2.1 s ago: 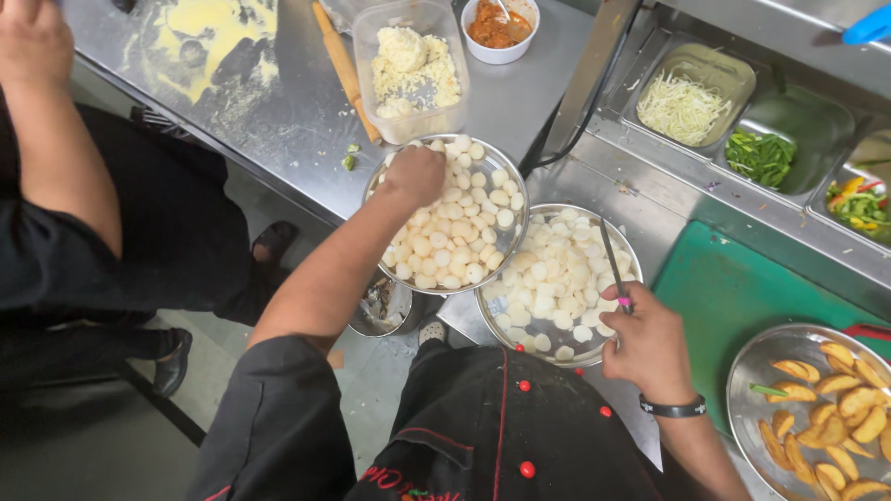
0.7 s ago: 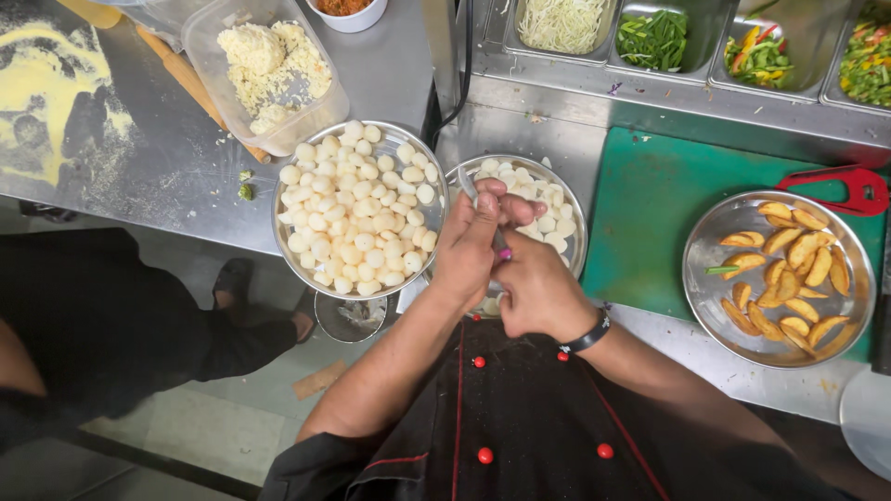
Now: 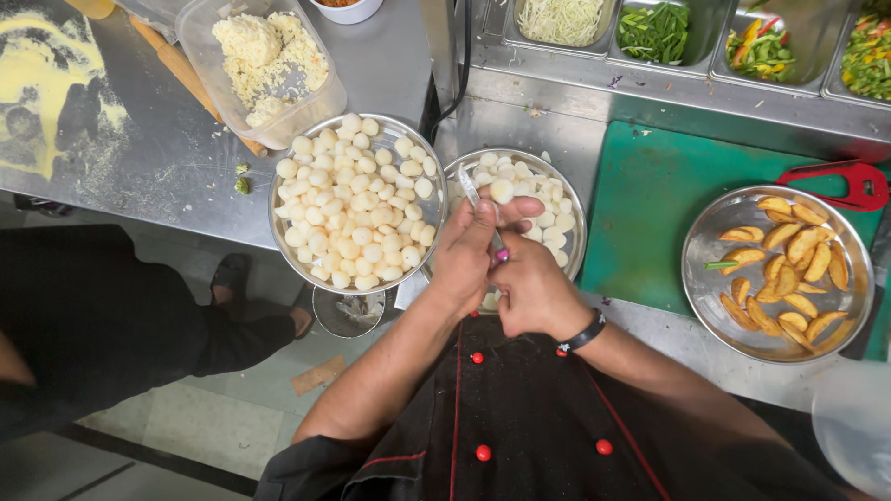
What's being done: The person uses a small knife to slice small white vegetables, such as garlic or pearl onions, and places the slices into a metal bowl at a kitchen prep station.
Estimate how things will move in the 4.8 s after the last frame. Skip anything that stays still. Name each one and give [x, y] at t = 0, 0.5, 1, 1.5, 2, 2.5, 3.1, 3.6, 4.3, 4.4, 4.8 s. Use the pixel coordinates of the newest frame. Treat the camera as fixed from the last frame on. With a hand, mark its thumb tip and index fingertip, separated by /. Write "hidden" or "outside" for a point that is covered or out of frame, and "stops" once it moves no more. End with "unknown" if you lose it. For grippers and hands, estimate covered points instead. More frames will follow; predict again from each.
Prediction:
small knife with pink handle: [487, 227] [524, 238] [525, 216] [512, 200] [497, 238] [495, 219] [533, 223] [542, 219] [481, 221] [488, 217] [483, 239]
left hand: [485, 197]/[514, 196] [422, 198]/[399, 170] [329, 145]/[333, 139] [491, 202]/[516, 189] [470, 193]/[505, 191] [482, 205]/[505, 196] [417, 213]/[404, 191] [296, 166]/[278, 155] [444, 207]/[476, 203] [456, 218]/[492, 205] [470, 220]/[490, 201]
right hand: [508, 292]/[496, 284] [531, 281]/[527, 255] [534, 273]/[525, 258] [513, 276]/[502, 259] [511, 298]/[498, 285] [507, 289]/[499, 279] [540, 291]/[527, 276] [544, 281]/[532, 264] [498, 290]/[484, 275] [498, 291]/[484, 277] [504, 304]/[499, 299]

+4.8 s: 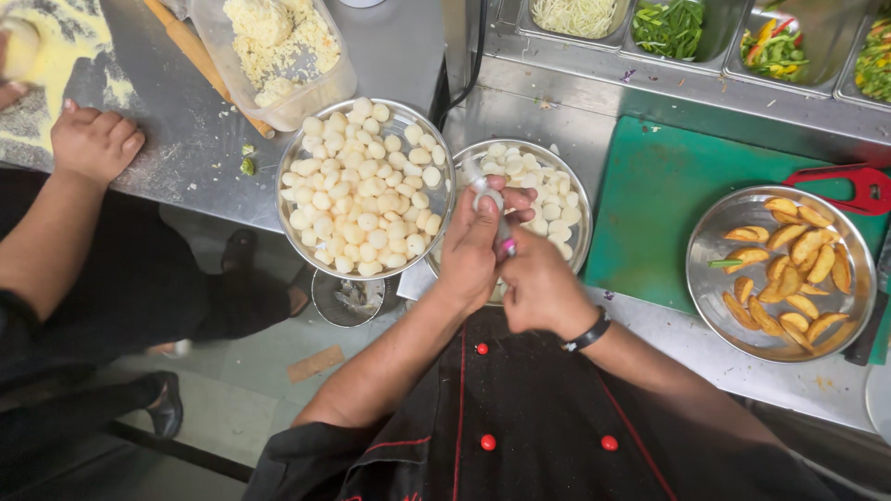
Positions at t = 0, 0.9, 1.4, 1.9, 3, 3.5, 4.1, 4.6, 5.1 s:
small knife with pink handle: [497, 220] [501, 231] [548, 209] [526, 208] [533, 190] [534, 198] [513, 208] [500, 237] [531, 222]
small white round vegetable: hidden hidden hidden hidden [518, 206] [520, 199] [500, 194] [495, 205] hidden
left hand: [488, 198]/[507, 181] [455, 191]/[486, 182] [350, 183]/[331, 157] [355, 186]/[359, 168] [521, 209]/[536, 190] [511, 192]/[541, 181] [483, 199]/[512, 192] [484, 204]/[490, 191] [354, 191]/[354, 165]
right hand: [516, 286]/[511, 280] [525, 296]/[516, 288] [560, 272]/[546, 256] [543, 272]/[528, 255] [532, 265]/[524, 249] [536, 269]/[527, 258] [519, 274]/[510, 267] [516, 298]/[504, 284] [547, 280]/[543, 267]

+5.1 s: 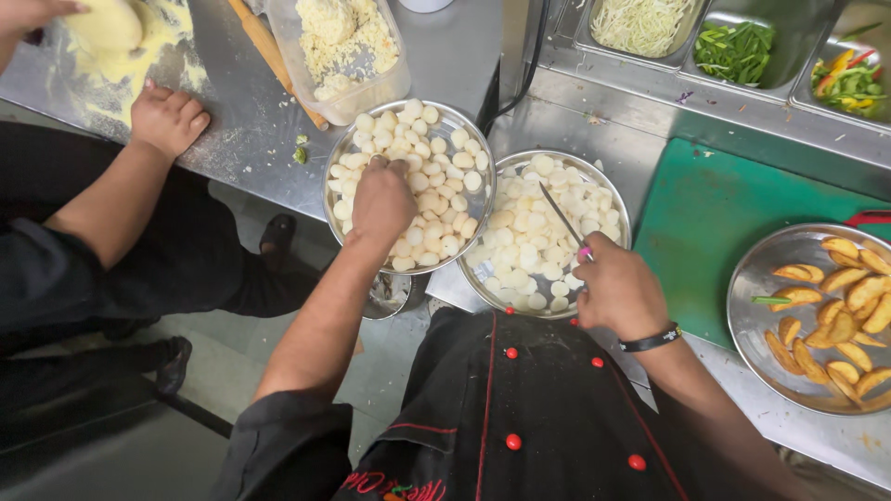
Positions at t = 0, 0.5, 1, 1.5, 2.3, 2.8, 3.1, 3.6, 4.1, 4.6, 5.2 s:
small knife with pink handle: [574, 234] [568, 201] [542, 233] [554, 223] [580, 247] [565, 215] [562, 209] [548, 215] [547, 218] [568, 246] [579, 211]
small white round vegetable: hidden hidden hidden hidden hidden hidden [477, 161] [536, 196] [534, 200] hidden hidden
left hand: [403, 189]/[406, 164] [548, 208]/[552, 181] [535, 195]/[566, 195] [536, 206]/[564, 197] [428, 180]/[426, 150] [420, 163]/[415, 149] [482, 160]/[485, 153] [539, 196]/[560, 187] [533, 197]/[555, 192] [509, 199]/[502, 175] [493, 166]/[495, 145]
right hand: [585, 294]/[582, 281] [566, 275]/[554, 256] [548, 298]/[540, 287] [558, 288]/[550, 280] [576, 291]/[577, 277] [579, 279]/[569, 264] [567, 273]/[556, 257] [547, 274]/[541, 263] [551, 283]/[543, 274] [566, 295]/[560, 281] [578, 276]/[569, 263]

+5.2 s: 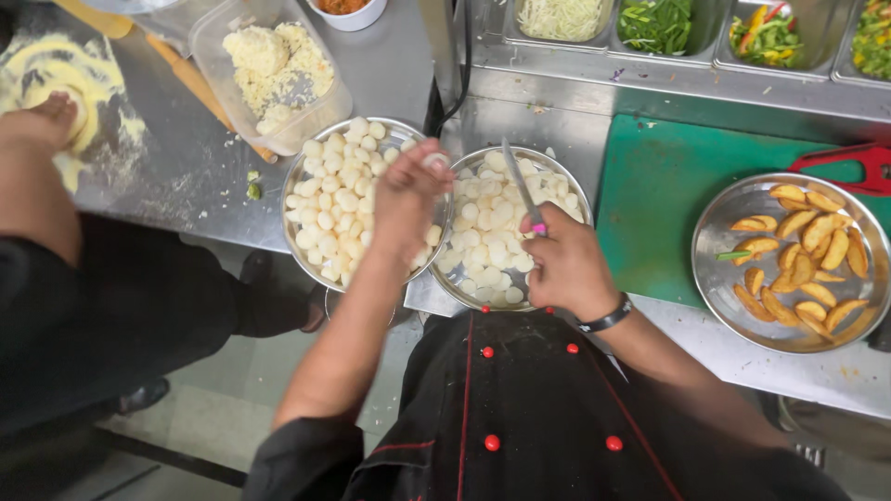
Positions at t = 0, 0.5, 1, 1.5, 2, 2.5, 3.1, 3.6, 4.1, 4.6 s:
small knife with pink handle: [528, 199] [502, 211] [506, 203] [507, 207] [505, 238] [551, 233] [528, 210] [512, 198] [509, 209] [501, 225]
small white round vegetable: [436, 163] [498, 194] [488, 202] [486, 200] hidden hidden hidden hidden hidden hidden
small white round vegetable: hidden hidden hidden hidden hidden hidden hidden [501, 194] [483, 196] [489, 198]
left hand: [440, 168]/[438, 147] [498, 203]/[499, 179] [479, 199]/[503, 185] [469, 196]/[498, 181] [481, 203]/[473, 191] [432, 163]/[418, 156] [426, 169]/[421, 150] [494, 195]/[517, 184] [472, 188]/[491, 177] [486, 194]/[506, 182]
right hand: [538, 263]/[526, 251] [514, 273]/[501, 255] [516, 275]/[508, 266] [519, 275]/[509, 266] [523, 301]/[515, 288] [553, 277]/[553, 266] [541, 273]/[529, 257] [521, 267]/[508, 252] [519, 277]/[506, 261] [516, 282]/[507, 273]

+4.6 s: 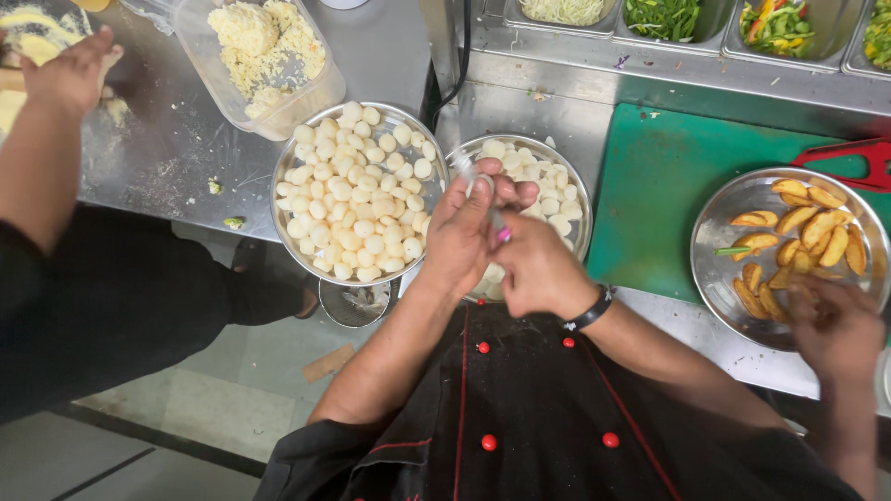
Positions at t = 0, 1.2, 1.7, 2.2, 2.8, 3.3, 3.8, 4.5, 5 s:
small knife with pink handle: [493, 213] [500, 196] [489, 230] [537, 222] [504, 185] [498, 189] [501, 194] [502, 219] [513, 208]
left hand: [477, 181]/[497, 168] [471, 185]/[493, 169] [463, 187]/[483, 173] [427, 163]/[416, 144] [471, 180]/[505, 167] [471, 186]/[489, 157] [464, 182]/[487, 160] [465, 180]/[451, 162] [429, 151]/[423, 140]
right hand: [510, 272]/[500, 262] [513, 257]/[502, 252] [505, 287]/[499, 280] [540, 270]/[536, 254] [511, 253]/[492, 239] [508, 263]/[494, 250] [508, 266]/[500, 258] [517, 283]/[502, 271] [531, 261]/[531, 234]

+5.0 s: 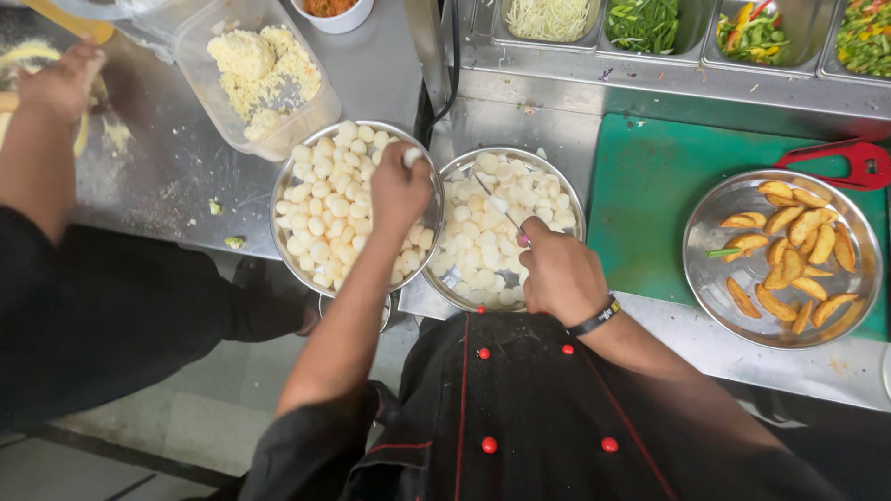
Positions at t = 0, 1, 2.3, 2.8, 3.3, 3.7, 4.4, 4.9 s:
small knife with pink handle: [511, 220] [492, 215] [521, 227] [512, 202] [505, 199] [489, 202] [495, 212] [488, 243]
small white round vegetable: [414, 157] [491, 197] hidden hidden hidden hidden hidden hidden
small white round vegetable: hidden hidden hidden hidden [494, 216] [481, 212] [478, 216] [474, 217]
left hand: [429, 165]/[424, 155] [475, 187]/[507, 180] [421, 164]/[411, 142] [411, 186]/[408, 172] [497, 221]/[505, 206] [490, 211]/[504, 190] [480, 217]/[511, 184] [443, 199]/[493, 181]
right hand: [529, 273]/[529, 245] [509, 279]/[502, 271] [535, 282]/[536, 261] [528, 267]/[519, 253] [511, 265]/[499, 253] [501, 276]/[484, 257] [507, 282]/[492, 268] [506, 307]/[493, 289]

